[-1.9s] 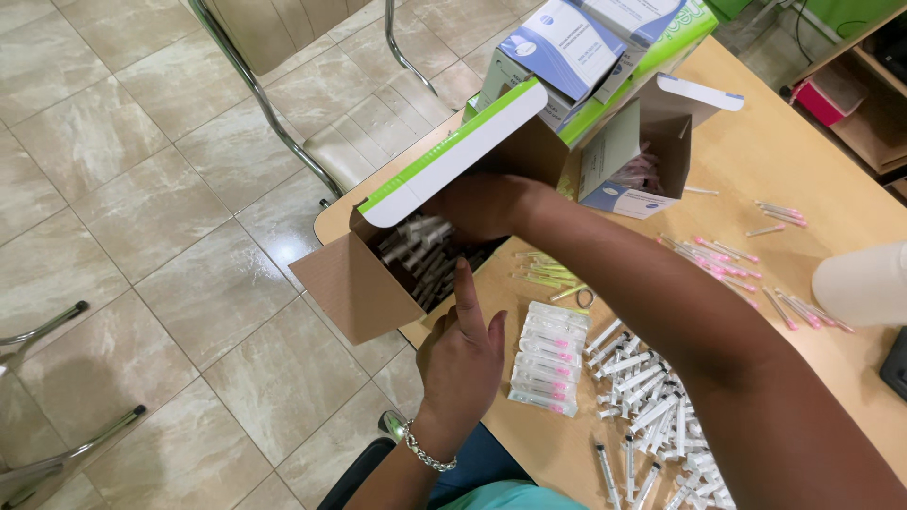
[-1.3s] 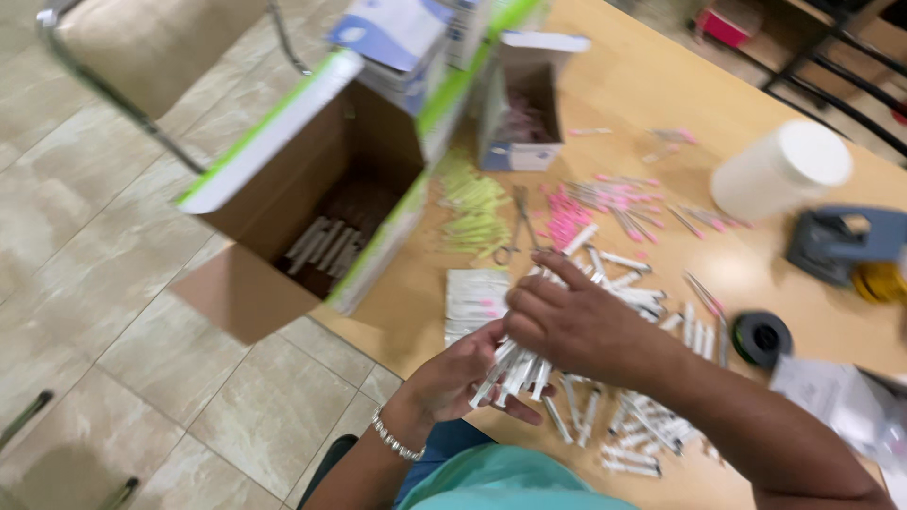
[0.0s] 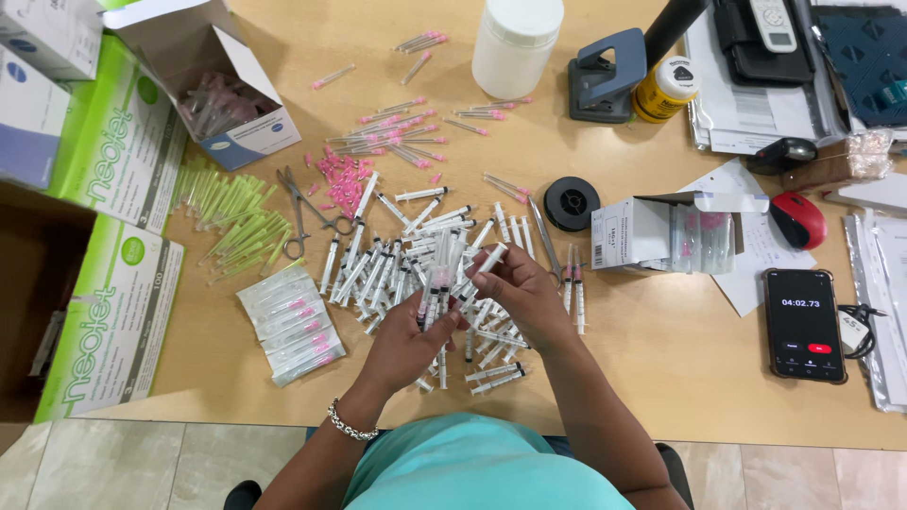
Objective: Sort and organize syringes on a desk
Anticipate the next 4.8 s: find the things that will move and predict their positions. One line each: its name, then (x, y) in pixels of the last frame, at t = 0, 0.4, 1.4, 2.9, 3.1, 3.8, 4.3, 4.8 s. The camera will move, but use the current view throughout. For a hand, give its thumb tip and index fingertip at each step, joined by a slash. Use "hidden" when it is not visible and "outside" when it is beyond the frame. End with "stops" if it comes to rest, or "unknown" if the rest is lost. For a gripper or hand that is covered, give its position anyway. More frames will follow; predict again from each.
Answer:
bunch of syringes: (439, 280) (397, 294) (410, 296) (390, 266) (371, 259) (396, 280) (408, 276) (441, 276)
left hand: (456, 309)/(459, 314) (428, 295)/(433, 293) (444, 315)/(443, 306) (416, 269)/(420, 266) (405, 260)/(412, 261) (431, 287)/(423, 280) (446, 291)/(438, 287) (430, 297)/(422, 276)
right hand: (480, 278)/(483, 260) (473, 291)/(463, 290) (467, 288)/(459, 275) (448, 254)/(442, 239) (456, 264)/(456, 247) (470, 264)/(454, 245) (449, 262)/(444, 267) (434, 248)/(438, 258)

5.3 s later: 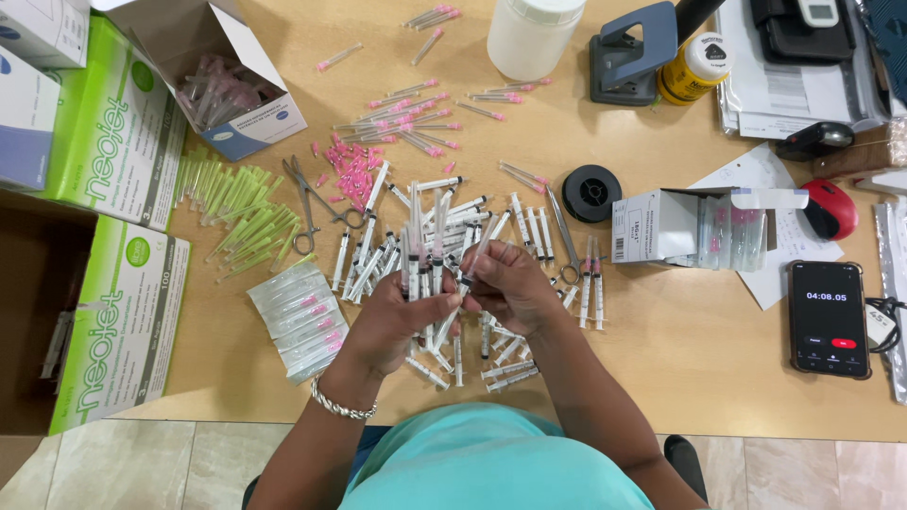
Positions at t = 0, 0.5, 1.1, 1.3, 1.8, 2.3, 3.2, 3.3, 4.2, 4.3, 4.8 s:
bunch of syringes: (424, 276) (445, 270) (433, 266) (408, 256) (403, 271) (430, 269) (399, 257) (396, 256) (429, 296) (421, 287) (424, 275)
bunch of capped needles: (486, 241) (492, 239) (522, 220) (503, 226) (504, 231) (503, 231) (500, 229) (495, 228) (503, 254) (499, 244) (515, 206)
left hand: (461, 302)/(459, 296) (454, 296)/(454, 283) (434, 290)/(418, 266) (424, 271)/(422, 260) (445, 276)/(441, 272) (462, 288)/(457, 284) (419, 264)/(419, 276) (419, 264)/(426, 272) (458, 302)/(465, 300) (454, 291)/(462, 291) (427, 279)/(418, 265)
right hand: (474, 260)/(466, 266) (468, 254)/(468, 261) (513, 214)/(505, 238) (494, 228)/(483, 239) (483, 241)/(472, 240) (479, 242)/(474, 250) (484, 243)/(476, 234) (482, 238)/(472, 238) (474, 268)/(462, 269) (470, 258)/(461, 263) (502, 203)/(489, 229)

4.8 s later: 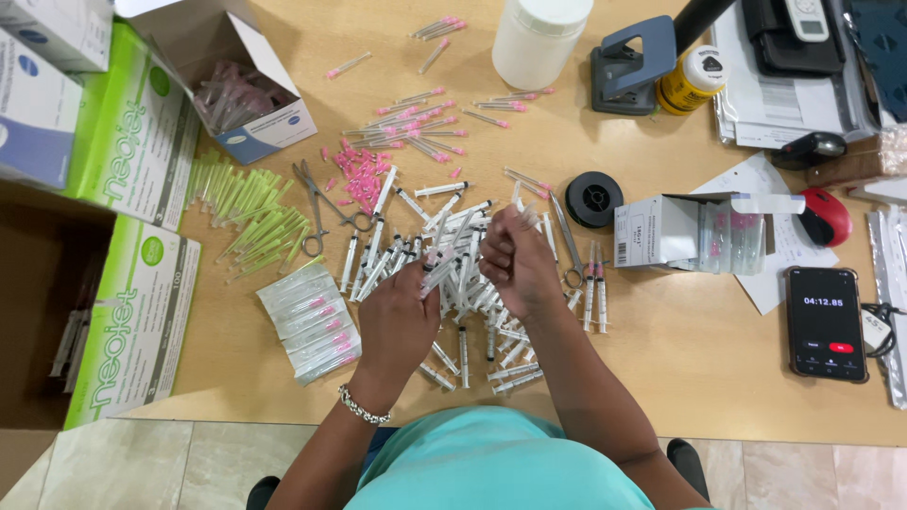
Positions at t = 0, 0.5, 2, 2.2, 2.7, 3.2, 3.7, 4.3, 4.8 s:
bunch of syringes: (432, 276) (367, 259) (424, 279) (437, 279) (446, 326) (438, 300) (347, 338) (350, 309) (402, 297)
bunch of capped needles: (522, 210) (359, 138) hidden hidden hidden hidden hidden hidden hidden
bunch of capped needles: hidden hidden (483, 235) (492, 220) (504, 262) (475, 226) (258, 121) hidden hidden
left hand: (435, 281)/(426, 267) (400, 263)/(406, 247) (459, 290)/(463, 287) (456, 289)/(457, 282) (465, 321)/(487, 333) (451, 303)/(459, 308) (332, 306)/(359, 296) (368, 298)/(380, 282) (428, 280)/(439, 271)
right hand: (509, 207)/(496, 232) (370, 154)/(370, 151) (474, 253)/(472, 246) (473, 236)/(474, 232) (490, 282)/(484, 277) (453, 244)/(455, 241) (285, 124)/(287, 128) (348, 262)/(339, 246) (456, 230)/(448, 250)

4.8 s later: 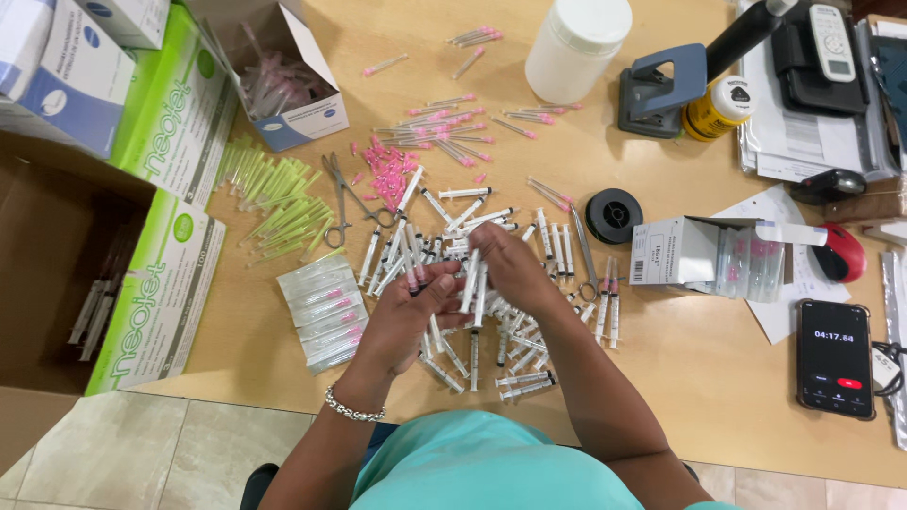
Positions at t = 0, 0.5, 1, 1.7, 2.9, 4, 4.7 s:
bunch of syringes: (421, 290) (409, 302) (460, 306) (452, 299) (462, 313) hidden hidden
left hand: (449, 276)/(459, 268) (426, 298)/(436, 274) (467, 328)/(476, 322) (458, 307)/(463, 321) (464, 327)/(464, 320) (453, 369)/(419, 357) (384, 377)/(354, 388)
right hand: (478, 230)/(468, 249) (508, 233)/(510, 236) (461, 293)/(457, 289) (485, 277)/(484, 267) (475, 269)/(479, 264) (326, 81)/(329, 85) (106, 285)/(112, 285)

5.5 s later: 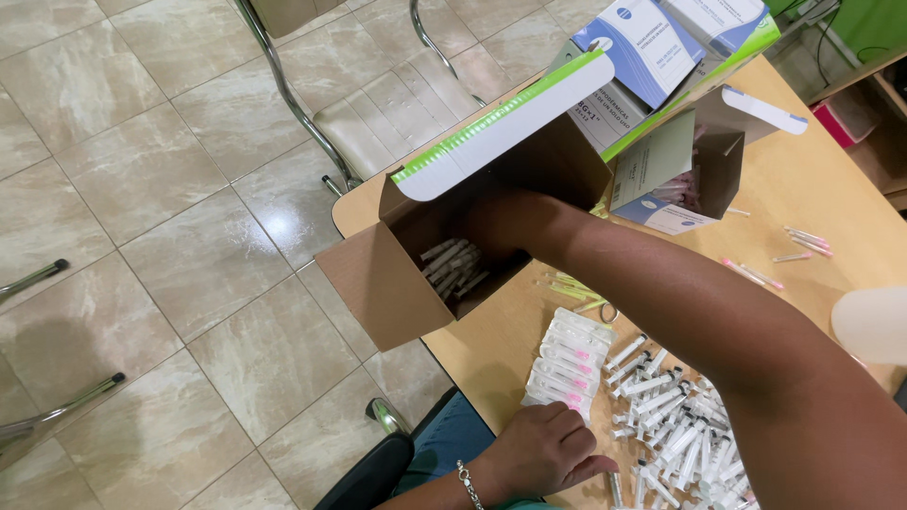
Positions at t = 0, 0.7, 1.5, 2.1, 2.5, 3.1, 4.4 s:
bunch of syringes: (453, 266) (589, 392) (735, 488) (706, 477) (715, 467) (723, 487) (729, 471)
left hand: (619, 467)/(576, 449) (566, 426)/(578, 430) outside outside/(722, 509) outside/(720, 490) outside outside/(743, 503)
right hand: (482, 249)/(467, 248) (631, 320)/(591, 325) outside/(842, 480) (768, 491)/(765, 480) (755, 460)/(751, 467) (777, 507)/outside (815, 485)/(800, 476)

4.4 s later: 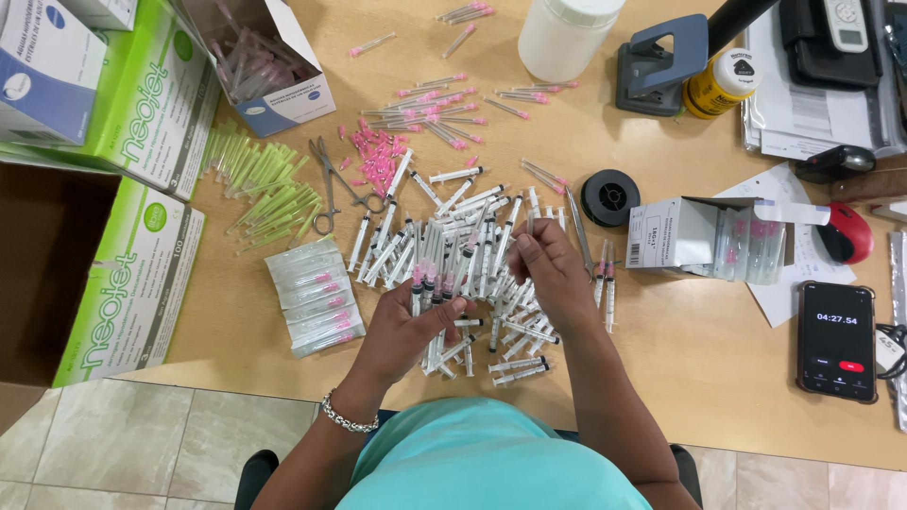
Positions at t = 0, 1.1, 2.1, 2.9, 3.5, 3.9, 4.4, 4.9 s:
bunch of syringes: (437, 288) (426, 286) (428, 295) (438, 293) (440, 292) (442, 299) (445, 295) (455, 291)
syringe with capped pink needle: hidden hidden (491, 297) (540, 300) (643, 316) (651, 329) stops
left hand: (465, 301)/(460, 302) (460, 293)/(457, 273) (458, 285)/(461, 286) (469, 288)/(471, 282) (475, 295)/(469, 291) (485, 312)/(480, 308) stops
right hand: (523, 235)/(515, 237) (469, 294)/(475, 295) (456, 303)/(465, 304) (523, 311)/(526, 309) (606, 307)/(605, 317) (489, 297)/(477, 297) (485, 277)/(477, 283) (530, 247)/(509, 265)

